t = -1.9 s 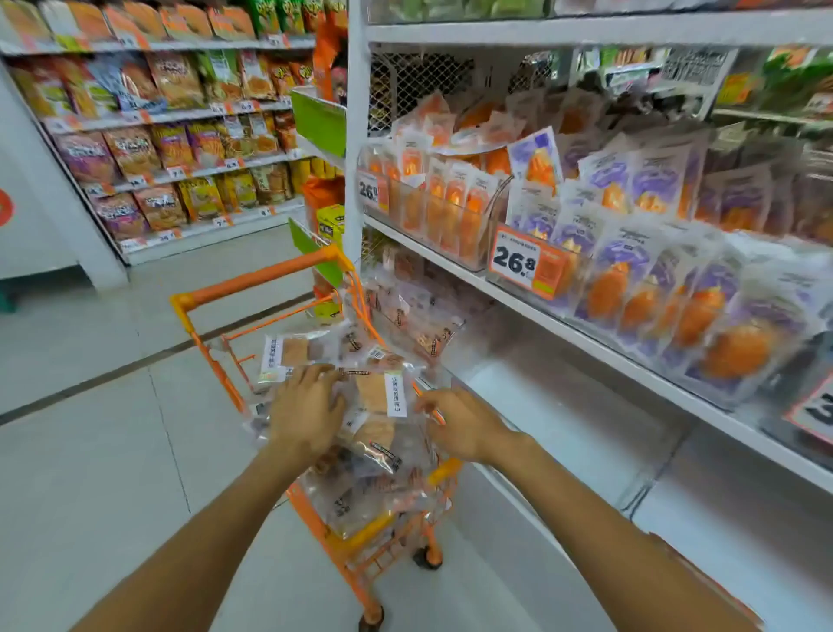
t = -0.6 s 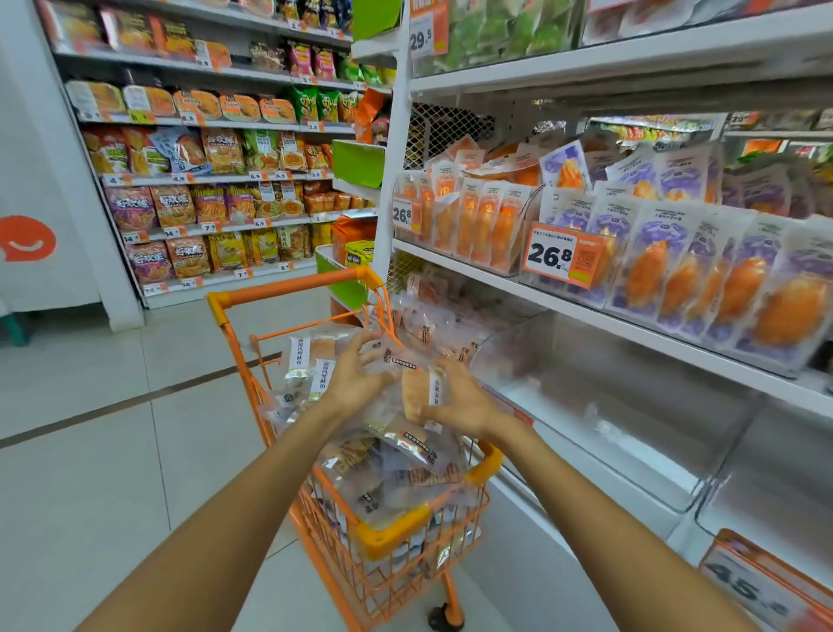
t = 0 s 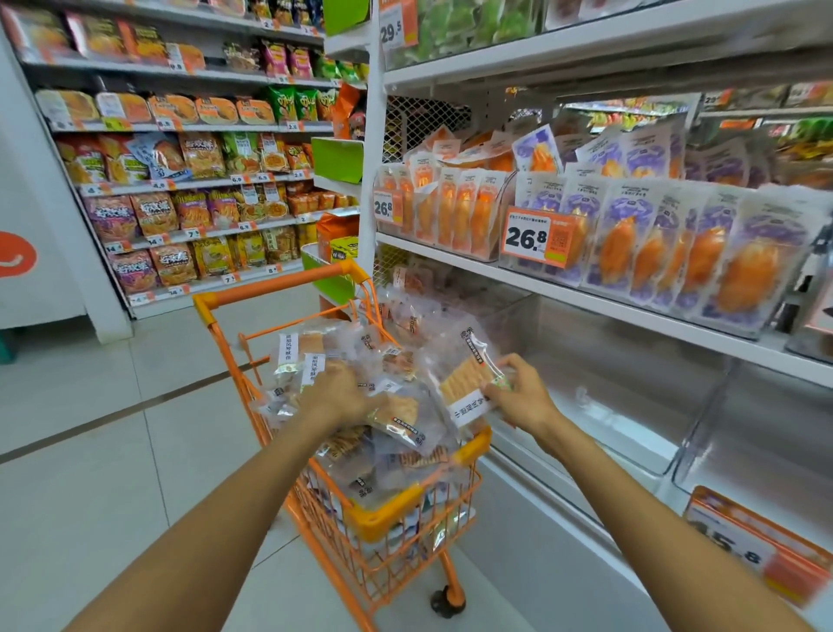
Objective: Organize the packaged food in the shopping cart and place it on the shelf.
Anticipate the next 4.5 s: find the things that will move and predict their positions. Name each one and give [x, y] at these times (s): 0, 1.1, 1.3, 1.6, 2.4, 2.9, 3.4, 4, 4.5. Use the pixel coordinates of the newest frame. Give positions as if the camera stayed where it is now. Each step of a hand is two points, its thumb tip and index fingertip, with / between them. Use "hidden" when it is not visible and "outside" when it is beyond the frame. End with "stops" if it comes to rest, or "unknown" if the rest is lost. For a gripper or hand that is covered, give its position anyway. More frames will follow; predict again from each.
clear snack packet with white label: [462, 378] [425, 365] [435, 352] [478, 368] [318, 369] [322, 369] [395, 401] hidden hidden
clear snack packet with white label: [325, 371] [355, 367] [352, 357] [408, 395] hidden hidden hidden hidden hidden
clear snack packet with white label: [394, 414] [394, 414] [394, 414] [395, 414] [395, 411] [437, 374] [446, 389] [507, 379] [572, 394]
left hand: [388, 396]/[358, 393] [350, 378]/[332, 372] [340, 361]/[328, 345] [409, 396]/[398, 372] [298, 375]/[307, 371] [299, 375]/[296, 364] [403, 380]/[406, 378] [500, 387]/[496, 367] [558, 392]/[550, 382]
right hand: [480, 384]/[488, 374] [438, 374]/[437, 368] [446, 362]/[447, 357] [470, 385]/[486, 366] [391, 427]/[416, 388] [431, 386]/[447, 369] [456, 398]/[495, 339] [524, 379]/[533, 377] [576, 395]/[571, 386]

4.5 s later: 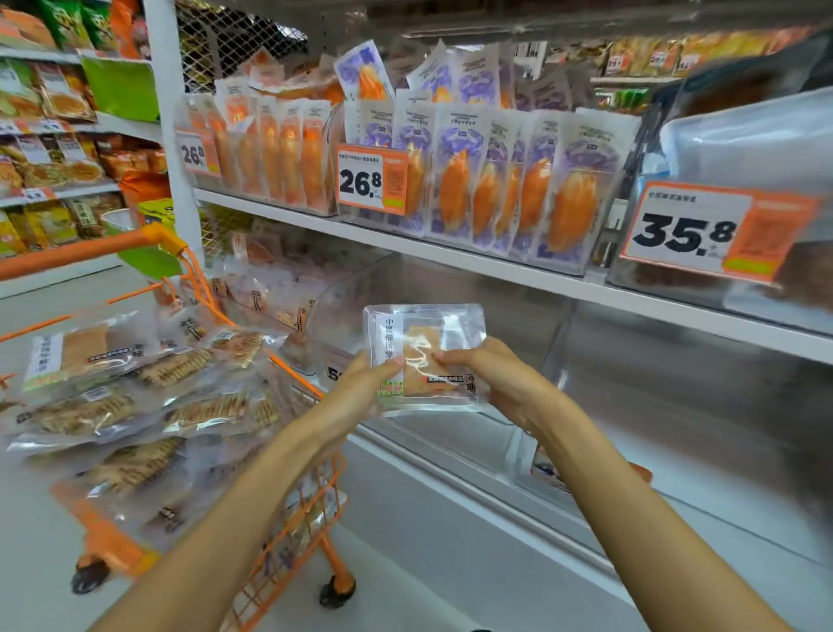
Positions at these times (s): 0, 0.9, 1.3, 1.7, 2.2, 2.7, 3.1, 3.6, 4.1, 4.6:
clear snack packet with white label: [424, 357] [439, 329] [429, 321] [430, 316] [429, 306] stops
clear snack packet with white label: hidden hidden hidden hidden hidden hidden hidden hidden [278, 425] [299, 360]
left hand: [410, 356]/[406, 346] [413, 341]/[408, 313] [409, 317]/[400, 309] [402, 318]/[391, 314] [420, 316]/[405, 312] [410, 315]/[412, 296] [405, 308]/[408, 302] [285, 333]/[307, 330] [211, 417]/[221, 389] [214, 440]/[231, 386]
right hand: [429, 357]/[426, 347] [458, 344]/[451, 329] [435, 316]/[447, 315] [440, 313]/[455, 311] [436, 313]/[461, 306] [436, 315]/[462, 312] [426, 317]/[457, 321] [369, 348]/[365, 352] [263, 427]/[275, 378] [328, 342]/[317, 332]

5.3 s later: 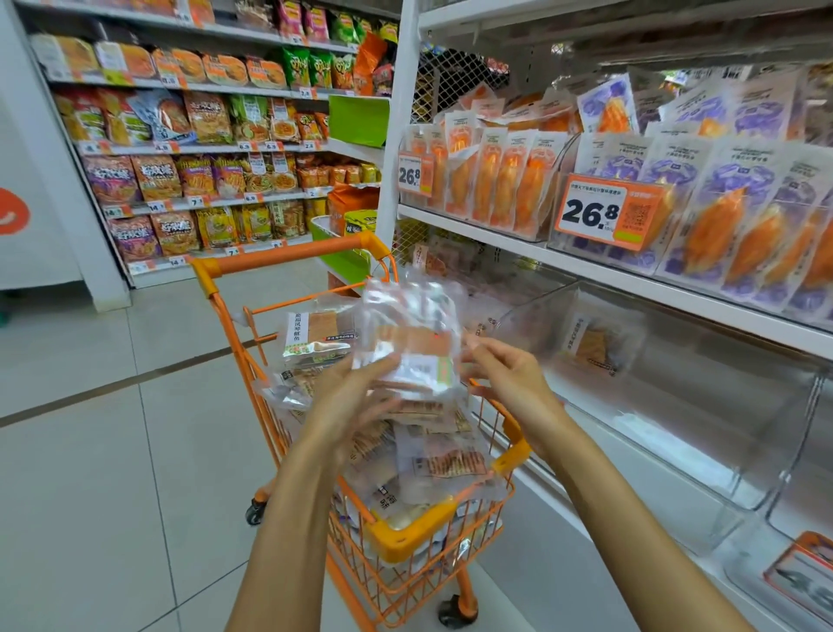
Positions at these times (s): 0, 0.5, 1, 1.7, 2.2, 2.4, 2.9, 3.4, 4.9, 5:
clear snack packet with white label: [410, 339] [365, 347] [382, 348] [440, 370] [247, 358] [247, 359] [262, 336] [402, 375] hidden hidden
clear snack packet with white label: [423, 414] [417, 421] [513, 379] [461, 373] hidden hidden hidden hidden hidden hidden
clear snack packet with white label: [319, 328] [319, 328] [319, 328] [319, 328] [327, 326] [334, 329] [378, 352] [488, 356] [592, 347] [592, 350]
left hand: [400, 354]/[393, 350] [345, 351]/[360, 352] [389, 376]/[393, 370] [423, 344]/[441, 346] [225, 353]/[218, 362] [225, 363]/[220, 374] [233, 343]/[232, 342] [386, 353]/[393, 359] [571, 341]/[558, 337] [567, 349]/[553, 346]
right hand: [464, 345]/[452, 341] [441, 432]/[414, 410] [543, 373]/[530, 377] [465, 365]/[479, 330] [349, 328]/[375, 342] [352, 336]/[379, 344] [428, 353]/[421, 353] [535, 359]/[515, 345] [610, 360]/[639, 356] [608, 367]/[642, 365]

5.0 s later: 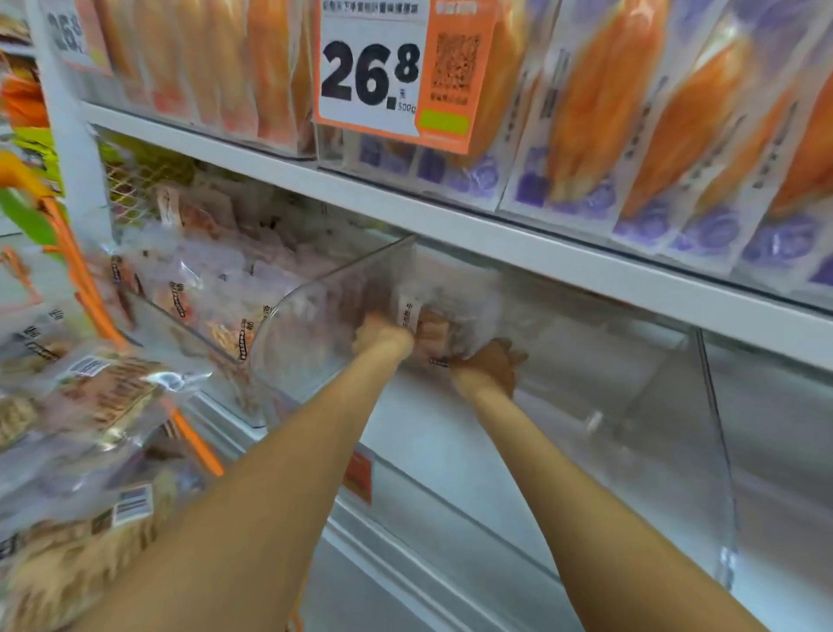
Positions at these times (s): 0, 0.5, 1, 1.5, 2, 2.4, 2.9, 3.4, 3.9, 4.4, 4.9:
clear snack packet with white label: outside outside outside outside outside outside [36, 493] outside outside outside outside
left hand: [409, 332]/[394, 328] [399, 331]/[387, 326] [404, 343]/[400, 328] [50, 525]/[140, 462] outside outside outside unknown
right hand: [459, 353]/[500, 344] [454, 346]/[485, 329] [437, 368]/[477, 364] [318, 511]/[279, 506] outside outside outside outside unknown

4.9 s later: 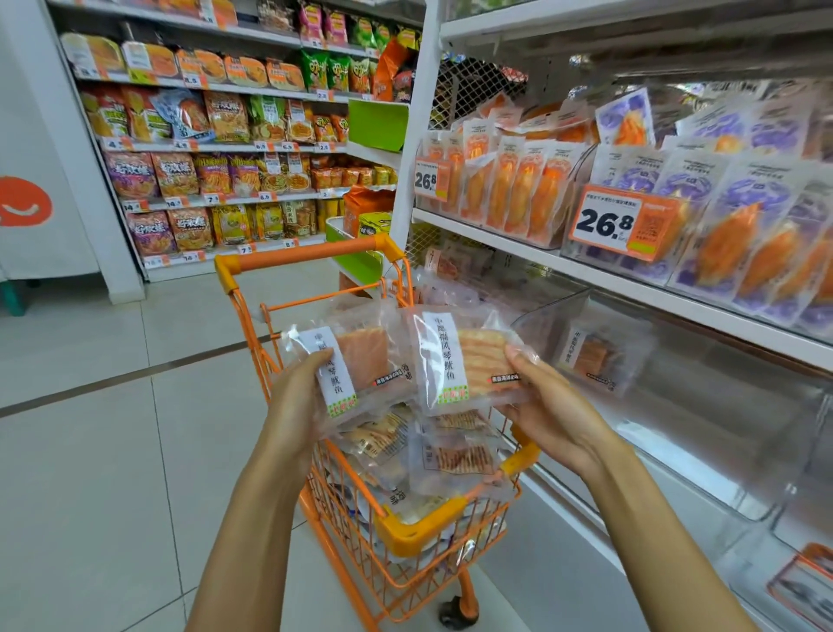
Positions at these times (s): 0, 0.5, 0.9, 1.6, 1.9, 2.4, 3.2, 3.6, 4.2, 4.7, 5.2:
clear snack packet with white label: [466, 358] [425, 357] [319, 347] [382, 363] [401, 380] hidden hidden hidden hidden hidden hidden
clear snack packet with white label: [459, 422] [459, 422] [450, 416] [510, 391] [478, 382] [499, 382] [592, 364] [584, 373] stops
left hand: [332, 348]/[345, 344] [436, 338]/[418, 337] [301, 343]/[298, 335] [365, 346]/[368, 342] [413, 351]/[393, 344] [489, 363]/[467, 344] [572, 354]/[559, 349] [554, 364]/[545, 364] [583, 364]/[559, 363] [568, 360]/[553, 356] [571, 374]/[564, 367]
right hand: [500, 351]/[478, 345] [457, 339]/[451, 318] [441, 446]/[436, 405] [546, 368]/[514, 377] [489, 383]/[492, 357] [504, 388]/[493, 383] [606, 376]/[610, 374] [595, 375]/[622, 371] [598, 376]/[621, 375] [595, 373]/[605, 381] [618, 381]/[629, 383]

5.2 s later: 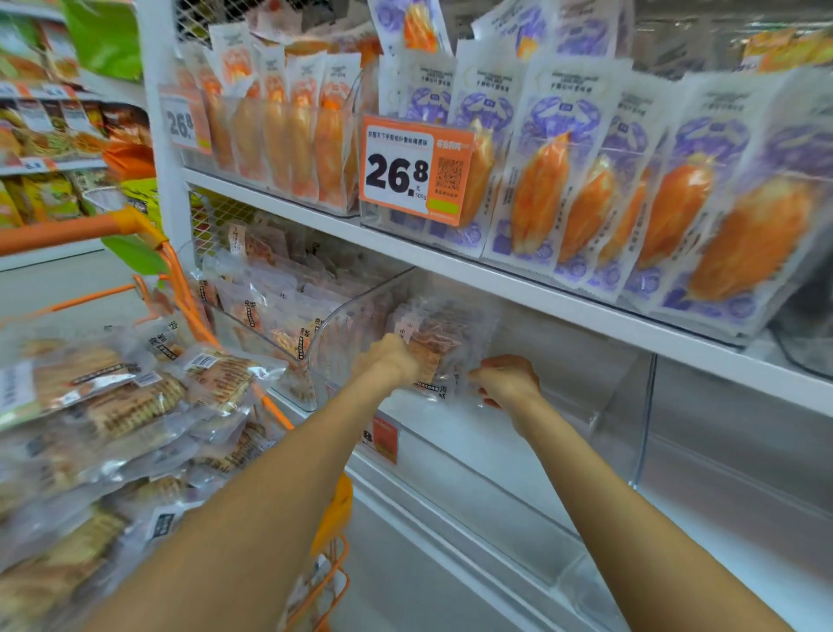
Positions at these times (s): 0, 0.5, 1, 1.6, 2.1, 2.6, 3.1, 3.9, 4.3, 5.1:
clear snack packet with white label: [219, 553] [219, 553] [214, 572] [197, 447] [10, 411] outside [2, 434] hidden hidden hidden
clear snack packet with white label: hidden hidden [163, 398] hidden hidden [145, 430] [235, 395] outside outside [82, 484]
clear snack packet with white label: [59, 378] [59, 378] [59, 378] [59, 378] hidden hidden hidden hidden [57, 353] [160, 458]
left hand: [410, 369]/[404, 359] [184, 444]/[217, 422] [87, 574]/[142, 504] [109, 471]/[52, 432] outside outside outside outside outside [57, 493]/[90, 462]
right hand: [461, 369]/[472, 370] [328, 420]/[298, 422] outside/[129, 588] [232, 421]/[169, 440] [135, 359]/[148, 350] [168, 486]/[133, 456] [286, 388]/[256, 390] [69, 374]/[76, 361] [78, 405]/[59, 392] [190, 526]/[162, 487]

